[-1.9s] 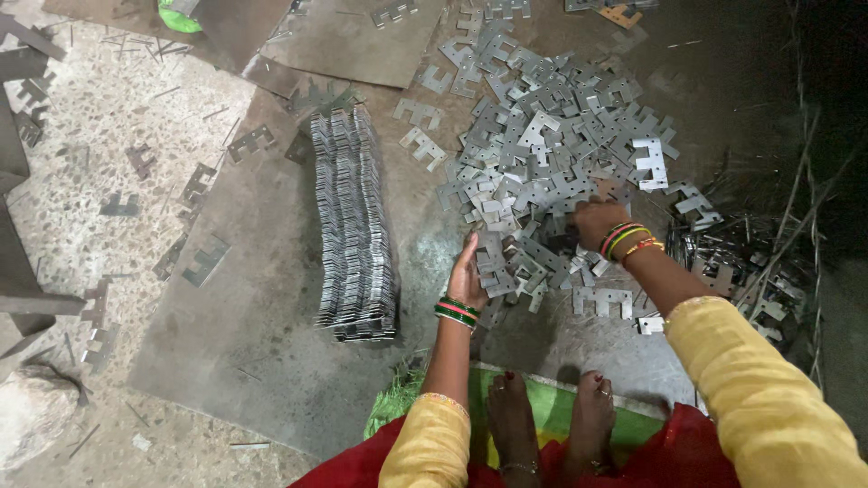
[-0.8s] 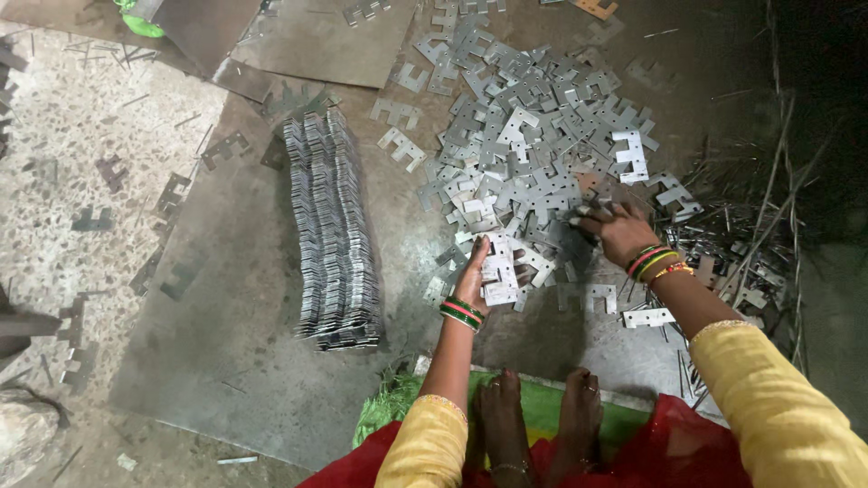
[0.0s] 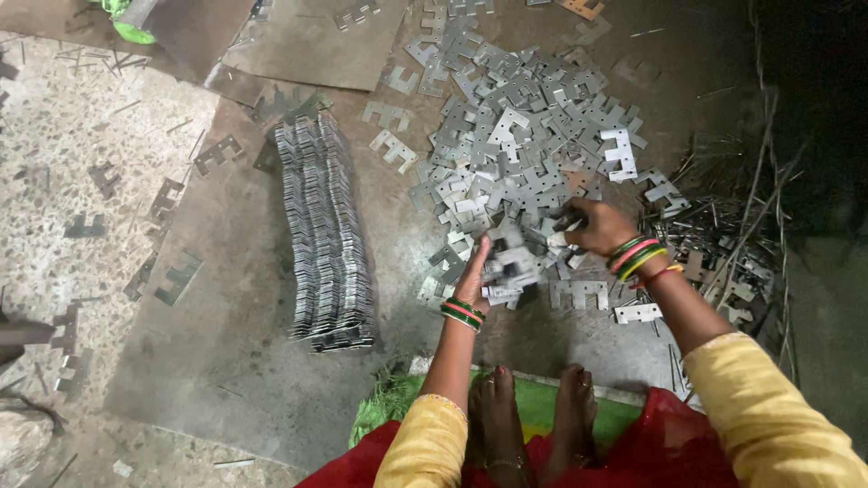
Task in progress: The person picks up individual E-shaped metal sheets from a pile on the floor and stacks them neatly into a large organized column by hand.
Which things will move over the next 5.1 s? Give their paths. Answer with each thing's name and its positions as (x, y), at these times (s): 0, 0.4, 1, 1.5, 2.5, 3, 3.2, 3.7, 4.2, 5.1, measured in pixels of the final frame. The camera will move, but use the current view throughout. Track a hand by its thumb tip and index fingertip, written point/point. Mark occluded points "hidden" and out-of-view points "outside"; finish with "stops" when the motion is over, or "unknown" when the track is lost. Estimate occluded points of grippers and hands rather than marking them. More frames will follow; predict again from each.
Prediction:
bunch of E-shaped metal sheets: (507, 268) (492, 275) (491, 276) (491, 278) (498, 276) (480, 274) (477, 275) (475, 271) (461, 269) (476, 265)
left hand: (488, 245)/(498, 235) (491, 245)/(491, 237) (490, 247)/(487, 235) (487, 249)/(484, 236) (491, 251)/(485, 238) (469, 250)/(465, 235) (466, 250)/(463, 237) (449, 239)/(480, 240) (424, 240)/(463, 242) (447, 238)/(479, 240)
right hand: (568, 239)/(563, 221) (543, 247)/(539, 233) (535, 241)/(533, 236) (541, 245)/(540, 237) (591, 302)/(574, 275) (600, 273)/(595, 251) (575, 255)/(574, 230) (547, 267)/(550, 245) (515, 264)/(507, 238) (540, 247)/(555, 235)

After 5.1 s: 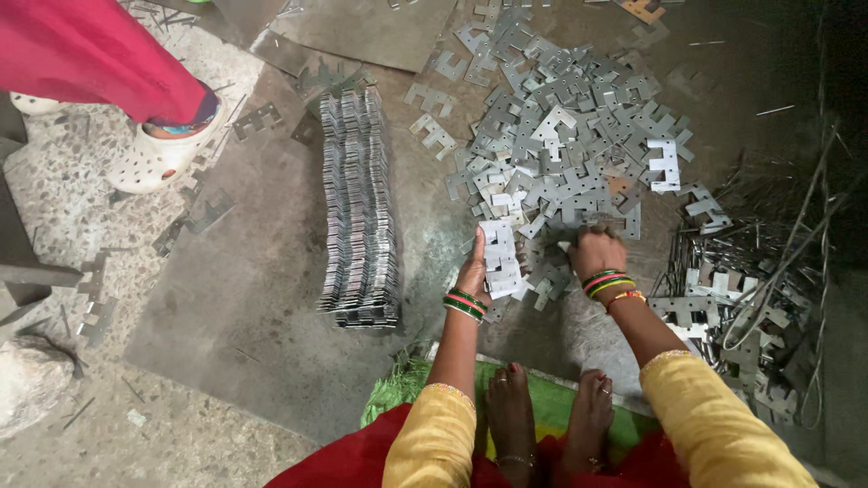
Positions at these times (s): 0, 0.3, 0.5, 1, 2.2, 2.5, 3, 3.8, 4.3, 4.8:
bunch of E-shaped metal sheets: (500, 259) (502, 266) (504, 267) (505, 267) (516, 268) (527, 268) (519, 267) (512, 265) stops
E-shaped metal sheet: (586, 247) (575, 253) (561, 241) hidden hidden hidden hidden hidden hidden hidden
E-shaped metal sheet: hidden hidden hidden hidden hidden hidden hidden (578, 264) (577, 264) (564, 249)
left hand: (475, 229)/(506, 235) (492, 237)/(498, 235) (496, 236)/(504, 237) (491, 233)/(514, 240) (489, 223)/(518, 225) (503, 228)/(541, 238) (489, 231)/(527, 238) (480, 229)/(506, 235) stops
right hand: (566, 248)/(582, 237) (576, 259)/(597, 243) (577, 255)/(580, 247) (577, 234)/(574, 208) (591, 232)/(585, 212) (584, 231)/(581, 211) (602, 249)/(617, 234) (582, 286)/(603, 253) (576, 286)/(604, 254) (583, 268)/(583, 249)

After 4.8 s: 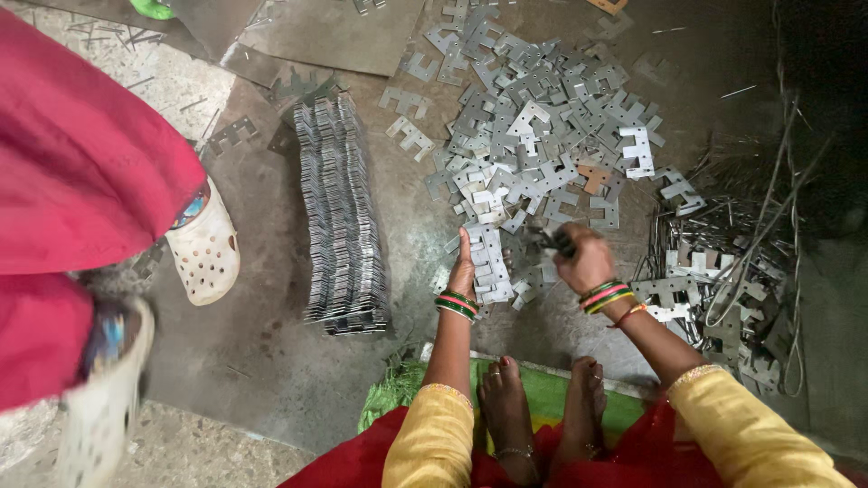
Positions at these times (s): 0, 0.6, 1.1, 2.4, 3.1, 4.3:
left hand: (459, 230)/(489, 234) (446, 233)/(484, 236) (456, 230)/(487, 238) (475, 238)/(483, 237) (457, 234)/(480, 236) (465, 228)/(487, 232)
right hand: (565, 259)/(564, 240) (558, 253)/(569, 237) (524, 279)/(533, 254) (577, 259)/(589, 243) (546, 268)/(542, 246) (552, 242)/(544, 216)

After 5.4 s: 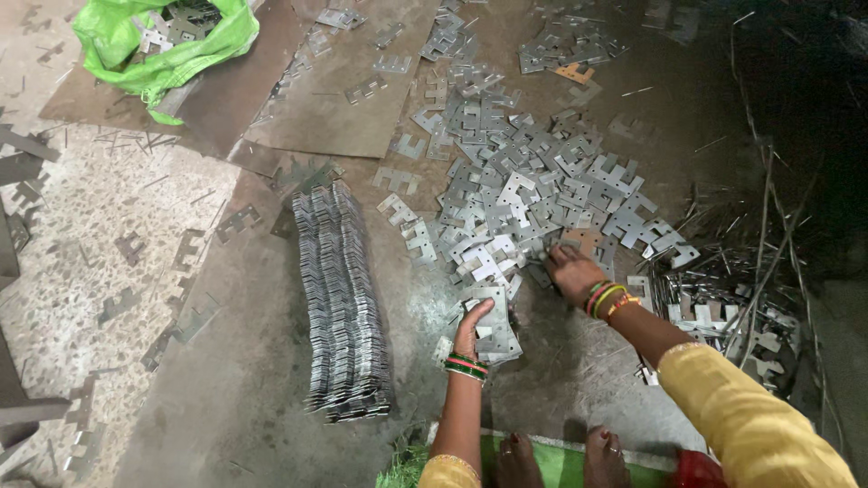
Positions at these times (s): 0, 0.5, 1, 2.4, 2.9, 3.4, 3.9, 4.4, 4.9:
bunch of E-shaped metal sheets: (494, 325) (504, 325) (502, 326) (509, 336) (514, 330) (522, 334) (522, 336) (507, 335) (500, 329)
E-shaped metal sheet: hidden (584, 241) (567, 248) hidden hidden hidden hidden hidden hidden
right hand: (563, 280)/(548, 258) (580, 258)/(578, 227) (582, 271)/(577, 256) (638, 246)/(639, 231) (631, 260)/(624, 237) (593, 297)/(568, 262) (588, 291)/(572, 266) (571, 292)/(603, 268) (577, 299)/(601, 284)

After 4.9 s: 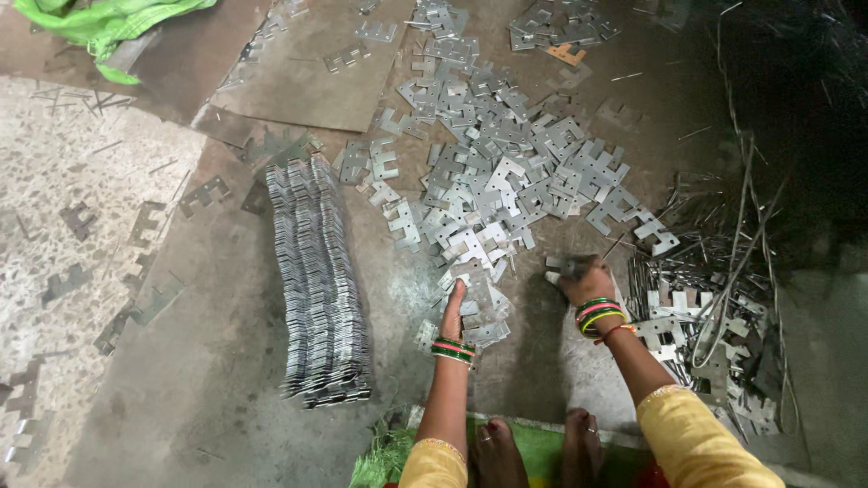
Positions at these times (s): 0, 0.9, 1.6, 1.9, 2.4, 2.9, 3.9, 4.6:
bunch of E-shaped metal sheets: (483, 314) (446, 310) stops
left hand: (457, 283)/(475, 276) (433, 295)/(439, 287) (413, 291)/(430, 286) (420, 294)/(431, 287) (419, 294)/(432, 286) (414, 294)/(437, 286) (412, 297)/(428, 288) (411, 299)/(427, 288)
right hand: (558, 282)/(581, 267) (510, 255)/(511, 237) (474, 274)/(495, 245) (485, 260)/(489, 237) (528, 265)/(509, 259) (480, 277)/(487, 252) (488, 281)/(484, 258) (496, 298)/(473, 271)

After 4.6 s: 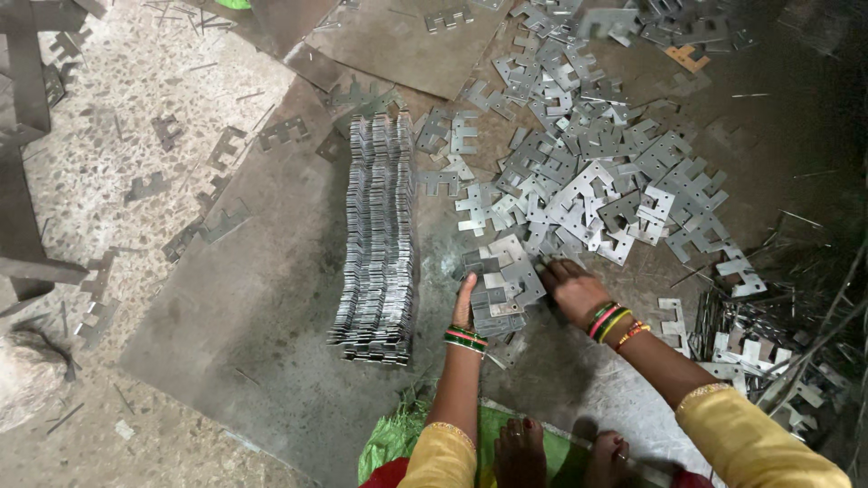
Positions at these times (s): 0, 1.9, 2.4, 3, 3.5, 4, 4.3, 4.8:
bunch of E-shaped metal sheets: (502, 287) (571, 311) (581, 327) (592, 345) (592, 357) (590, 362) (596, 364) (598, 367)
left hand: (471, 274)/(489, 267) (564, 303)/(547, 265) (563, 285)/(542, 260) (565, 295)/(561, 300) (583, 330)/(582, 305) (555, 317)/(566, 305) (565, 315)/(577, 306) (562, 313)/(575, 304)

